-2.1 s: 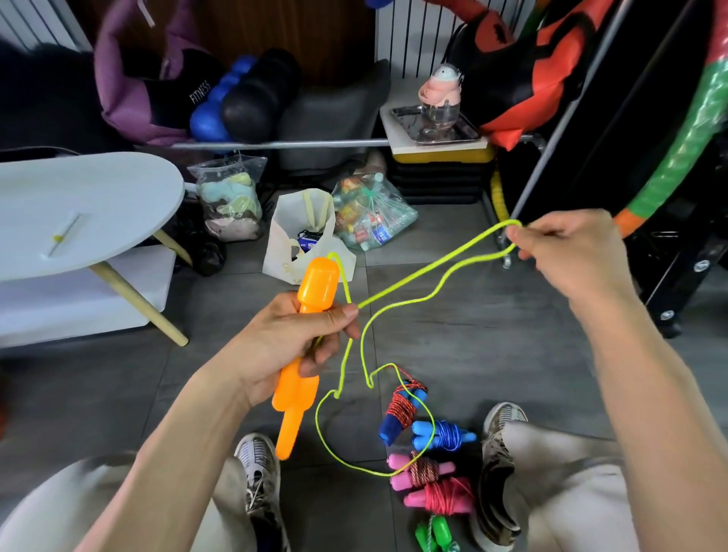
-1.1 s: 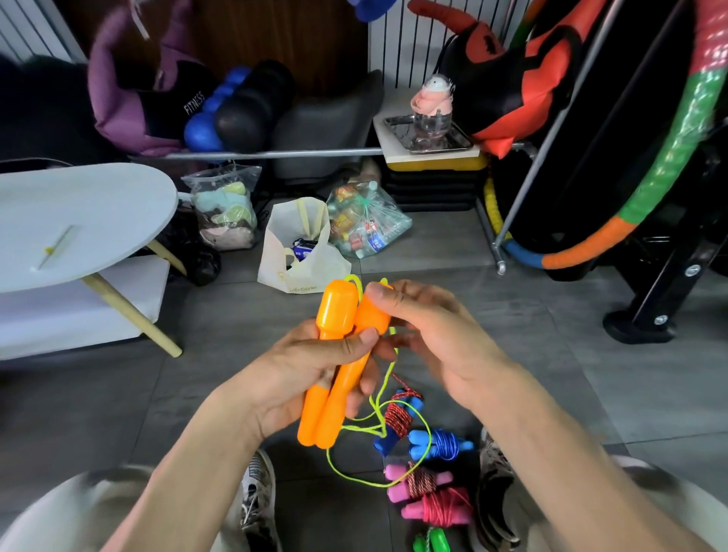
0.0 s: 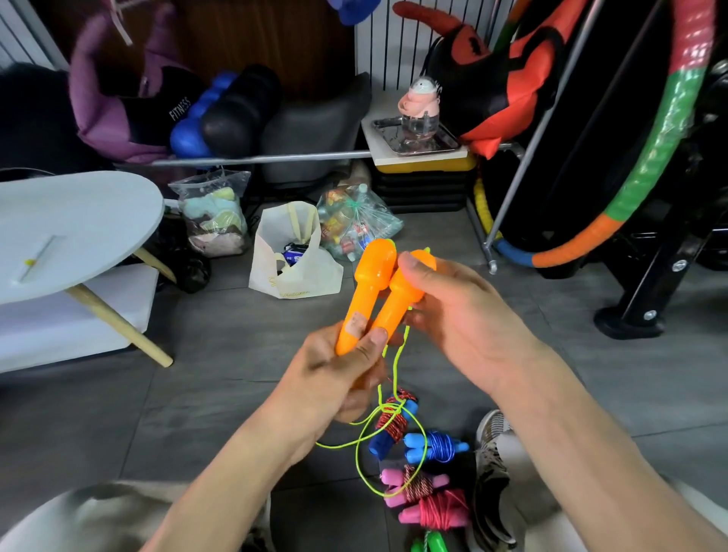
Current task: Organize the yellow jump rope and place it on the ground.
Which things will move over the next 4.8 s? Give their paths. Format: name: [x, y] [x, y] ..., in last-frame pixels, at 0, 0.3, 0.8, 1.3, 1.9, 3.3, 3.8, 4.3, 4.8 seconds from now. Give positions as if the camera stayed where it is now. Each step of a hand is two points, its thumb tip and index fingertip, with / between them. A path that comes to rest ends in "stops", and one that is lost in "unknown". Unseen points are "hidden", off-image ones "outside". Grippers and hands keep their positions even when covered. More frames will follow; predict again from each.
yellow jump rope with orange handles: [380, 300] [359, 303] [354, 306] [348, 307] [351, 306] [384, 339] [406, 351] [365, 322] [333, 299]
left hand: [393, 333]/[390, 353] [367, 321]/[374, 340] [356, 320]/[354, 328] [358, 325]/[358, 346] [349, 324]/[354, 344] [379, 373]/[363, 384] [413, 398]/[400, 408] [372, 362]/[364, 355] [342, 332]/[327, 329]
right hand: [402, 260]/[382, 276] [423, 252]/[415, 262] [379, 305]/[363, 286] [366, 297]/[354, 290] [380, 310]/[363, 278] [393, 327]/[402, 317] [397, 342]/[386, 329] [399, 253]/[389, 308] [364, 318]/[361, 318]

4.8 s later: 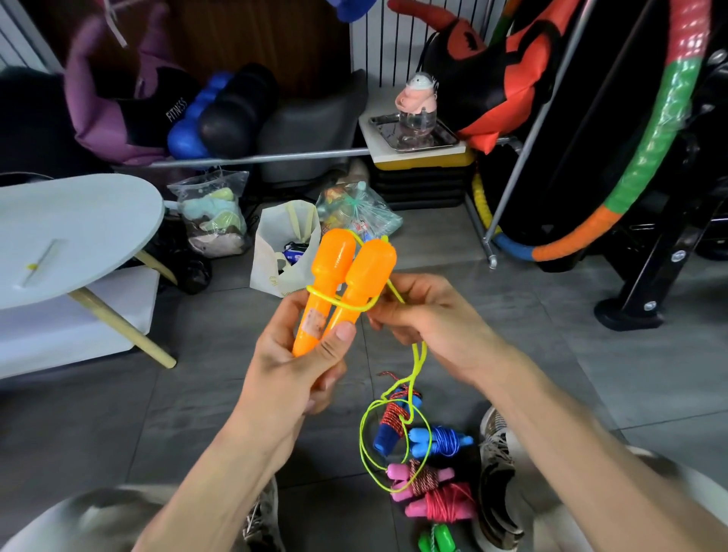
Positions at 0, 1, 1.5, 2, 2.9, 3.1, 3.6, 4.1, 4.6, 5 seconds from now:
yellow jump rope with orange handles: [339, 296] [334, 292] [360, 325] [398, 386] [338, 290] [335, 290] [361, 309] [365, 341] [374, 362] [353, 360]
left hand: [349, 328]/[334, 325] [345, 317]/[341, 339] [361, 355]/[339, 377] [392, 416]/[363, 419] [348, 330]/[339, 360] [345, 325]/[326, 356] [363, 342]/[344, 358] [367, 366]/[356, 369] [378, 381]/[352, 392] [356, 379]/[329, 396]
right hand: [369, 314]/[367, 314] [354, 346]/[346, 343] [379, 347]/[373, 350] [390, 406]/[400, 348] [361, 311]/[349, 332] [352, 323]/[347, 339] [380, 288]/[379, 269] [388, 322]/[380, 283] [379, 314]/[377, 305] [383, 335]/[361, 314]

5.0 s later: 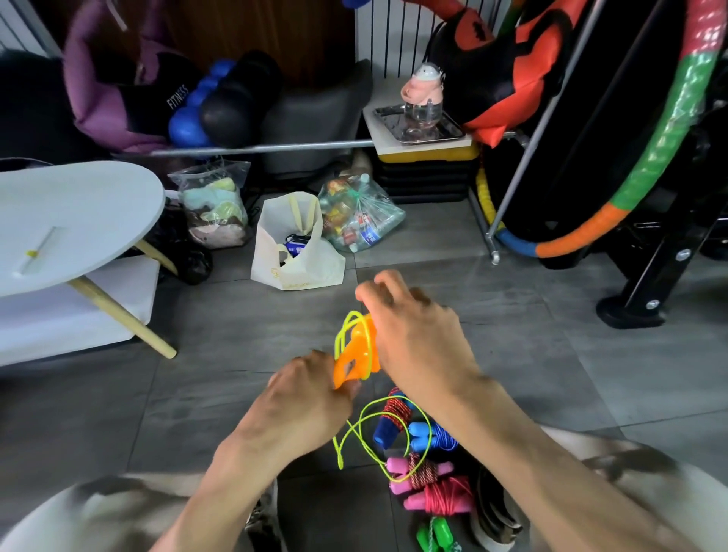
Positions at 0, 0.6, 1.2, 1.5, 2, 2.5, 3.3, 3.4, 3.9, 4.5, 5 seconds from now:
yellow jump rope with orange handles: [357, 353] [364, 353] [348, 300] [363, 301] [353, 292] [306, 283] [414, 382] [430, 392] [362, 305] [323, 274] [355, 298]
left hand: [360, 372]/[333, 389] [356, 366]/[336, 377] [348, 326]/[350, 347] [360, 329]/[363, 341] [362, 324]/[353, 354] [313, 297]/[342, 306] [401, 405]/[366, 413] [418, 429]/[373, 429] [379, 341]/[375, 354] [337, 303]/[315, 342] [365, 326]/[343, 367]
right hand: [389, 328]/[367, 307] [357, 319]/[362, 306] [446, 291]/[453, 278] [404, 305]/[386, 288] [384, 308]/[356, 284] [362, 333]/[364, 339] [401, 341]/[398, 334] [410, 344]/[407, 340] [374, 311]/[386, 328] [381, 284]/[361, 296] [424, 267]/[364, 270]

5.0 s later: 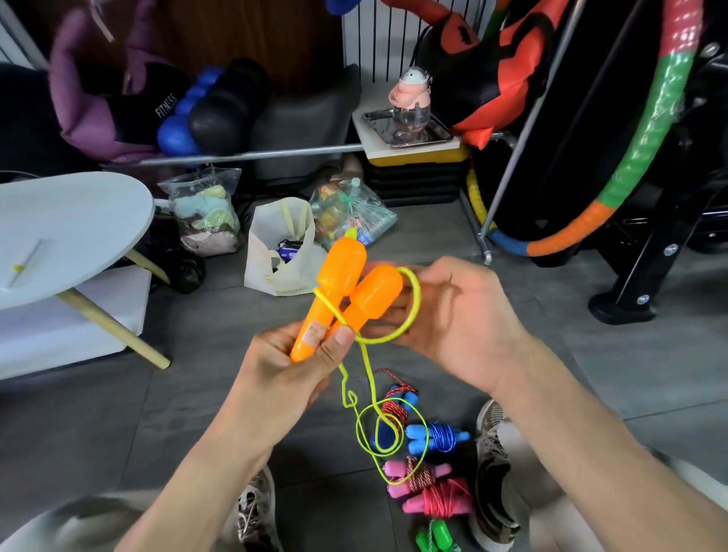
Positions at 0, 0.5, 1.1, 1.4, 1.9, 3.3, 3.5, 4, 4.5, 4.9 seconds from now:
yellow jump rope with orange handles: [341, 305] [359, 319] [336, 302] [325, 298] [323, 299] [378, 372] [388, 401] [327, 304] [275, 270] [285, 264]
left hand: [351, 333]/[330, 374] [362, 343]/[330, 388] [341, 320]/[324, 345] [332, 317]/[327, 350] [332, 324]/[324, 361] [376, 395]/[334, 408] [384, 425]/[333, 430] [328, 340]/[314, 383] [284, 286]/[276, 325] [300, 295]/[293, 305]
right hand: [409, 272]/[351, 277] [351, 324]/[341, 311] [335, 317]/[330, 310] [335, 315]/[315, 306] [370, 293]/[327, 307] [379, 370]/[383, 332] [380, 369]/[375, 343] [342, 310]/[315, 341] [338, 331]/[341, 336] [359, 311]/[370, 318]

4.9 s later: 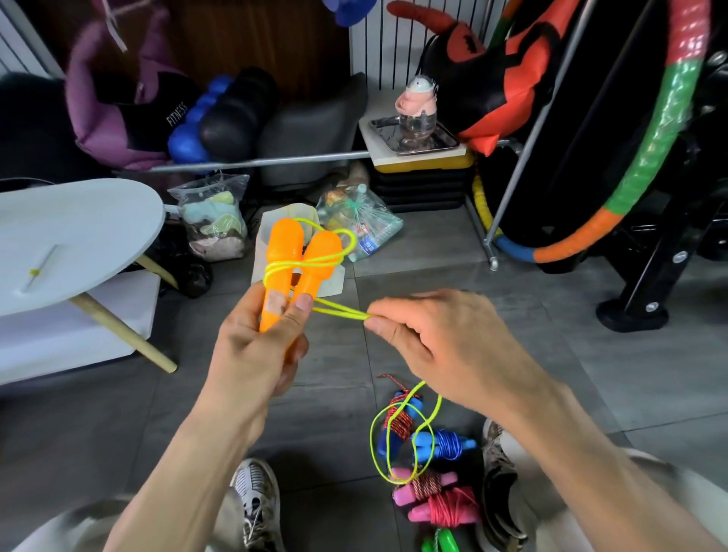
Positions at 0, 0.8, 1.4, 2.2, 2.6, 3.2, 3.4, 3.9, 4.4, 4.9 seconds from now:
yellow jump rope with orange handles: [296, 271] [445, 425] [351, 307] [378, 362] [421, 411] [343, 291] [349, 292] [363, 304] [367, 303] [360, 322]
left hand: [310, 301]/[303, 311] [414, 473]/[431, 436] [360, 347]/[343, 364] [364, 375]/[353, 376] [400, 427]/[378, 428] [359, 324]/[346, 347] [338, 334]/[328, 340] [386, 355]/[366, 351] [368, 342]/[376, 374] [352, 347]/[332, 363]
right hand: [368, 317]/[379, 325] [408, 373]/[412, 369] [361, 318]/[365, 346] [398, 351]/[391, 348] [388, 373]/[405, 371] [368, 313]/[365, 319] [329, 318]/[327, 330] [344, 323]/[353, 348] [352, 311]/[362, 343] [367, 339]/[375, 338]

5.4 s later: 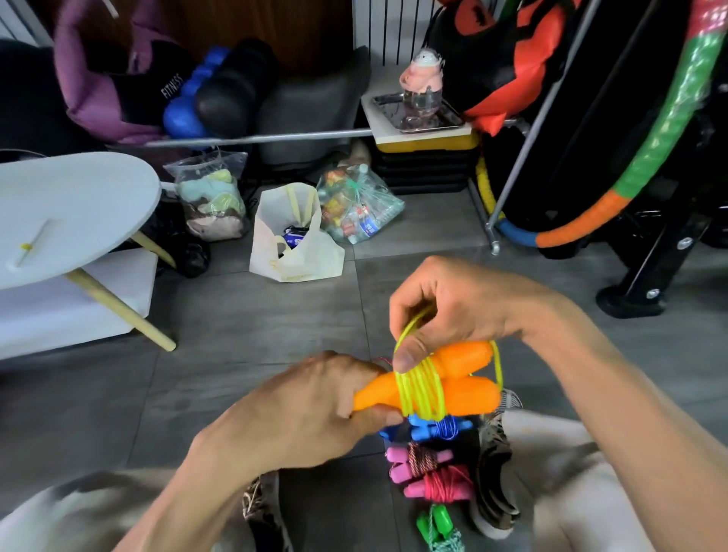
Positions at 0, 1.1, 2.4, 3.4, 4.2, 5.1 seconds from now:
yellow jump rope with orange handles: [427, 385] [407, 364] [350, 261] [378, 270] [344, 267] [450, 385]
left hand: [407, 417]/[372, 423] [366, 368]/[368, 359] [365, 319]/[333, 337] [369, 325]/[381, 349] [349, 304]/[335, 343] [422, 415]/[405, 394]
right hand: [389, 364]/[396, 350] [383, 336]/[380, 328] [361, 281]/[353, 299] [358, 295]/[348, 310] [357, 331]/[359, 349] [391, 363]/[404, 344]

